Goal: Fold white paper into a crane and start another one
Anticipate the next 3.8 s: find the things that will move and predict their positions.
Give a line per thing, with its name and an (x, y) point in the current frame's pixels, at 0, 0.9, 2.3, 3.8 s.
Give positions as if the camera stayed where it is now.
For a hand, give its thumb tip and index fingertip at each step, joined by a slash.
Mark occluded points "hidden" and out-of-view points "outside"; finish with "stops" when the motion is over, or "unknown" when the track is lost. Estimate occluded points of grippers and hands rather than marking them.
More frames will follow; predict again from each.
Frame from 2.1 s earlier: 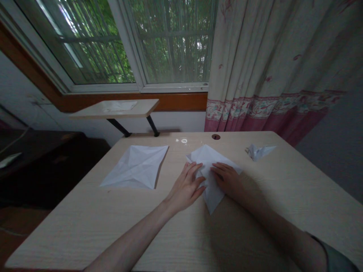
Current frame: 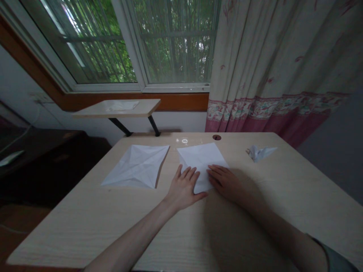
left hand: (208, 194)/(201, 174) (201, 182)/(198, 183) (190, 177)/(191, 166) (196, 176)/(200, 162)
right hand: (212, 179)/(206, 172) (216, 182)/(208, 180) (228, 169)/(225, 168) (216, 173)/(208, 161)

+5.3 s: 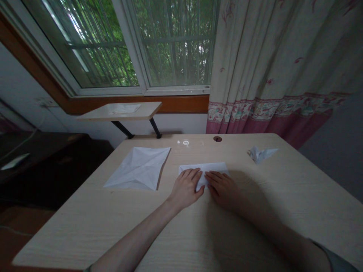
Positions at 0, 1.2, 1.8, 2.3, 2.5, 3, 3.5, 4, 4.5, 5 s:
left hand: (203, 187)/(203, 173) (193, 189)/(203, 173) (201, 181)/(203, 170) (201, 183)/(203, 169) (201, 183)/(201, 168) (201, 183)/(200, 168) (200, 185)/(198, 168) (201, 186)/(197, 166) (202, 187)/(198, 163) (198, 177)/(198, 159)
right hand: (211, 185)/(203, 177) (219, 185)/(207, 172) (210, 182)/(205, 170) (210, 182)/(206, 170) (210, 182)/(206, 170) (210, 183)/(207, 170) (210, 184)/(209, 169) (210, 184)/(210, 167) (210, 182)/(211, 162) (211, 175)/(216, 156)

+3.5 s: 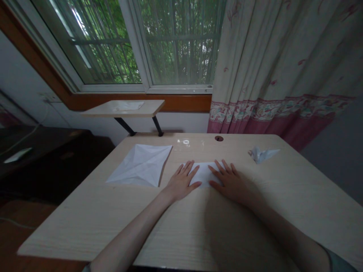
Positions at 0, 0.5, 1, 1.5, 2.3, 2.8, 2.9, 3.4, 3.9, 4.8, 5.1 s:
white square origami paper: (205, 175) (205, 174) (205, 173) (207, 169) (207, 170) (206, 173) (207, 176) (208, 183) stops
left hand: (201, 183)/(199, 167) (201, 184)/(199, 165) (202, 185)/(200, 162) (199, 175)/(200, 158) (187, 185)/(194, 169) (172, 167)/(181, 159) (171, 166)/(182, 160) (197, 175)/(198, 167) (203, 206)/(204, 174) unknown
right hand: (211, 182)/(209, 167) (211, 182)/(210, 166) (211, 181)/(212, 161) (212, 174)/(218, 155) (238, 170)/(230, 159) (251, 164)/(237, 166) (249, 164)/(235, 166) (233, 163)/(227, 163) (229, 164)/(229, 166) (225, 169)/(226, 172) (225, 166)/(226, 172)

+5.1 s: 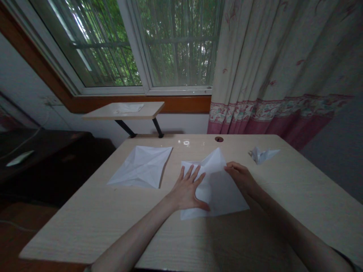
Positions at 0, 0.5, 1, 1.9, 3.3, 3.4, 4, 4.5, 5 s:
white square origami paper: (209, 184) (208, 189) (207, 189) (202, 192) (205, 194) stops
left hand: (209, 212)/(206, 174) (210, 201)/(206, 174) (210, 200)/(206, 172) (182, 165)/(181, 152) (202, 185)/(203, 174) stops
right hand: (225, 167)/(227, 173) (225, 169)/(223, 171) (220, 177)/(218, 165) (214, 189)/(208, 171) (214, 188)/(209, 187) (216, 187)/(209, 187) (220, 198)/(222, 202) (223, 211)/(224, 216) (227, 223)/(229, 229)

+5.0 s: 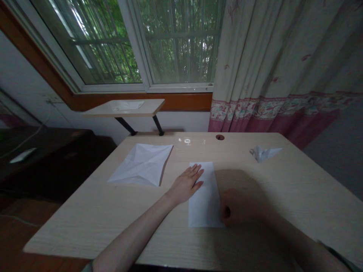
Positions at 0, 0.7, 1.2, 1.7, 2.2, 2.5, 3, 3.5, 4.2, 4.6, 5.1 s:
white square origami paper: (205, 193) (204, 200) (203, 203) (203, 202) (203, 202) (204, 202) (201, 192) (197, 189) stops
left hand: (203, 183)/(204, 171) (204, 189)/(209, 178) (204, 191)/(210, 179) (200, 178)/(202, 166) (204, 182)/(200, 164) (203, 183)/(200, 164) (196, 175)/(193, 159) (192, 171)/(191, 156) (186, 166)/(183, 154) (186, 171)/(192, 163) (188, 171)/(195, 167)
right hand: (227, 221)/(229, 227) (219, 195)/(229, 199) (221, 188)/(222, 194) (221, 176)/(222, 181) (222, 173)/(222, 178) (221, 173)/(221, 177) (221, 175)/(220, 178) (214, 184)/(208, 181) (214, 187)/(207, 183) (215, 196)/(201, 191) (216, 195)/(200, 188)

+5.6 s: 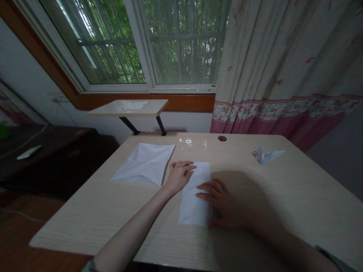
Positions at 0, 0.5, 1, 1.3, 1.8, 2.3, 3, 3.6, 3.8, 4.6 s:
white square origami paper: (197, 191) (197, 191) (200, 184) (201, 172) (213, 164) (212, 172) (212, 172) stops
left hand: (191, 171)/(197, 168) (191, 171)/(196, 168) (191, 168)/(195, 166) (188, 163)/(195, 162) (190, 165)/(189, 160) (191, 169)/(194, 163) (195, 172)/(196, 163) (192, 167)/(193, 166) (191, 169)/(194, 169) (197, 174)/(200, 169)
right hand: (207, 229)/(196, 197) (208, 228)/(200, 209) (218, 212)/(204, 209) (227, 191)/(217, 186) (233, 168)/(238, 161) (232, 167)/(231, 162) (230, 172)/(229, 161) (233, 172)/(231, 162) (233, 171)/(232, 165) (232, 172)/(230, 166)

